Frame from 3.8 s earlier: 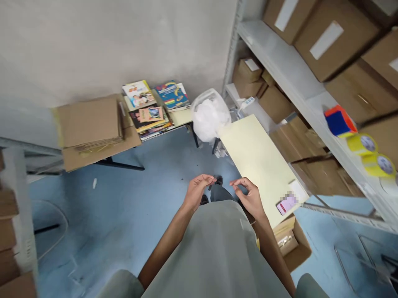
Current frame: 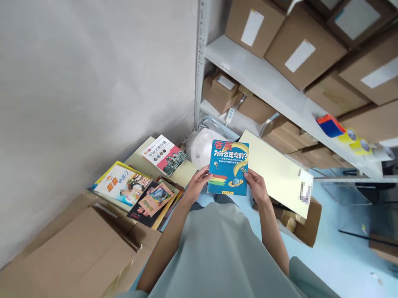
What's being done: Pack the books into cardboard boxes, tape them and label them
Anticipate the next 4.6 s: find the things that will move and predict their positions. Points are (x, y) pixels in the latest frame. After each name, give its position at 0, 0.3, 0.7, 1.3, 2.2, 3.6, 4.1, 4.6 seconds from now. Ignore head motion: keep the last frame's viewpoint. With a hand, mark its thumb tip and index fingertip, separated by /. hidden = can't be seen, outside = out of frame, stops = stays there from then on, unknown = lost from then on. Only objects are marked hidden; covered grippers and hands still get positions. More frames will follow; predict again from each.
blue book with banana cover: (228, 168) (254, 163) (286, 162) (299, 156) (293, 154) (321, 162) (307, 159) (309, 158)
left hand: (214, 175)/(215, 165) (242, 167)/(237, 160) (284, 161)/(273, 158) (300, 166)/(291, 160) (292, 159)/(286, 159) (301, 155)/(293, 155) (291, 153)/(282, 150) (293, 151)/(282, 156)
right hand: (244, 174)/(241, 169) (271, 170)/(263, 165) (299, 167)/(289, 164) (304, 159)/(295, 161) (301, 159)/(289, 155) (325, 167)/(313, 161) (315, 160)/(303, 157) (311, 159)/(301, 166)

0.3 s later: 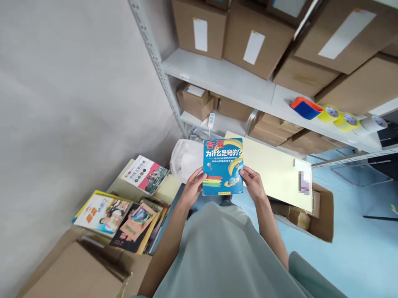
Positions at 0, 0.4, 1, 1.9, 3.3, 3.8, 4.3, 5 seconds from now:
blue book with banana cover: (223, 166) (262, 157) (275, 147) (268, 147) (291, 150) (280, 150) stops
left hand: (208, 173)/(209, 166) (256, 157)/(250, 155) (280, 158)/(271, 153) (269, 152)/(265, 153) (271, 147)/(265, 148) (264, 146)/(256, 145) (265, 144)/(256, 151) (265, 146)/(258, 146)
right hand: (240, 171)/(236, 165) (278, 159)/(269, 157) (281, 149)/(275, 153) (279, 150)/(271, 148) (300, 154)/(289, 150) (292, 149)/(282, 147) (288, 148)/(282, 157) (282, 151)/(274, 155)

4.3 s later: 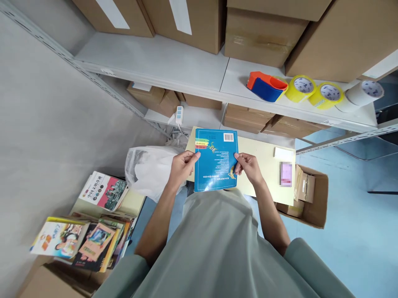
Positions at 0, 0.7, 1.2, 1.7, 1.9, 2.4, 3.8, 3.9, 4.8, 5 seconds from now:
blue book with banana cover: (216, 160) (218, 160) (233, 158) (210, 158) (193, 157) (202, 162) (204, 146) stops
white foam wrapping sheet: hidden hidden hidden hidden hidden hidden (155, 164) (147, 160) (123, 154) (129, 145)
left hand: (202, 153)/(196, 162) (202, 156)/(202, 154) (229, 176)/(236, 171) (202, 156)/(200, 155) (203, 159)/(203, 159) (196, 166)/(195, 166) (145, 164)/(147, 166) (139, 160)/(142, 161) (107, 150)/(112, 148) (119, 152)/(117, 146)
right hand: (234, 154)/(235, 163) (234, 155)/(231, 157) (225, 155)/(219, 157) (221, 156)/(219, 157) (199, 172)/(198, 175) (211, 159)/(212, 163) (171, 164)/(175, 162) (156, 163)/(161, 153) (141, 147)/(147, 149) (145, 147)/(155, 151)

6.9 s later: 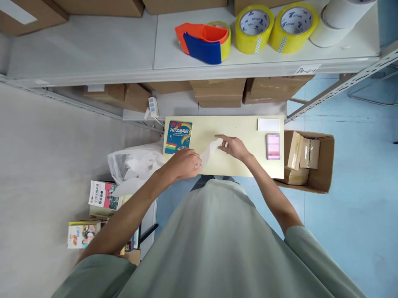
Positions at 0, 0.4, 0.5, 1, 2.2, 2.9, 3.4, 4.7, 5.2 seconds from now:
blue book with banana cover: (178, 137) (178, 137) (178, 137) (178, 137) (178, 137) (177, 136) (178, 138) (231, 147) (232, 149)
white foam wrapping sheet: (210, 152) (222, 138) (223, 138) (223, 145) (211, 142) stops
left hand: (198, 166)/(192, 173) (191, 150)/(198, 152) (188, 146)/(197, 146) (195, 158)/(202, 155) (212, 150)/(209, 139) (183, 141)/(174, 135) (169, 139)/(167, 143) (222, 147)/(219, 152) (222, 152)/(220, 153)
right hand: (221, 147)/(216, 137) (246, 139)/(241, 134) (253, 143)/(248, 137) (245, 164)/(244, 159) (231, 150)/(237, 140) (193, 155)/(196, 144) (182, 156)/(186, 147) (243, 148)/(242, 149) (244, 147)/(243, 149)

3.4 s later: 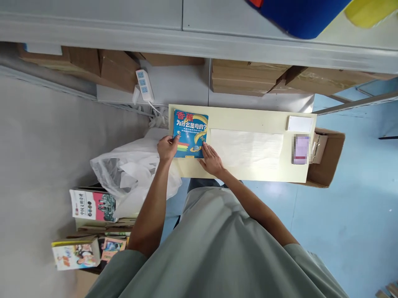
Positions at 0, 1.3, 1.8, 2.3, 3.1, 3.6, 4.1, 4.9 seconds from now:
blue book with banana cover: (190, 135) (271, 155) (259, 151) (255, 150) (251, 148) stops
white foam wrapping sheet: (246, 151) (246, 151) (246, 151) (244, 150) (244, 149) (239, 145) (235, 144) (234, 146)
left hand: (179, 136)/(177, 141) (257, 155)/(249, 158) (242, 153)/(239, 153) (241, 152)/(237, 152) (237, 152)/(234, 149) (255, 157)/(240, 148) (265, 160)/(258, 153) (262, 159)/(261, 156)
right hand: (197, 158)/(199, 146) (278, 154)/(270, 153) (271, 149)/(265, 150) (272, 151)/(272, 150) (261, 154)/(259, 157) (261, 144)/(258, 142) (262, 136)/(262, 134) (270, 144)/(259, 139)

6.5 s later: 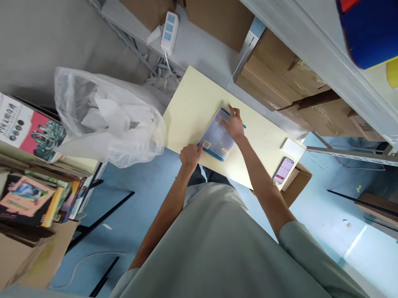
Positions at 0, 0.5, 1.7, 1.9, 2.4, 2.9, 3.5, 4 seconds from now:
blue book with banana cover: (221, 135) (223, 136) (195, 112) stops
white foam wrapping sheet: (221, 135) (223, 135) (194, 111) stops
large flattened carton with tape edge: (50, 257) (50, 257) (50, 257) (50, 257) (50, 257) (38, 255) (29, 243) outside
left hand: (203, 143)/(196, 150) (208, 134)/(210, 128) (152, 137)/(156, 130) (114, 169)/(121, 163) (29, 256)/(27, 245) outside (0, 282)/(12, 279) outside
right hand: (222, 120)/(228, 108) (227, 146)/(235, 139) (190, 139)/(198, 133) (163, 165)/(174, 153) (85, 240)/(99, 222) (22, 282)/(40, 267) outside outside

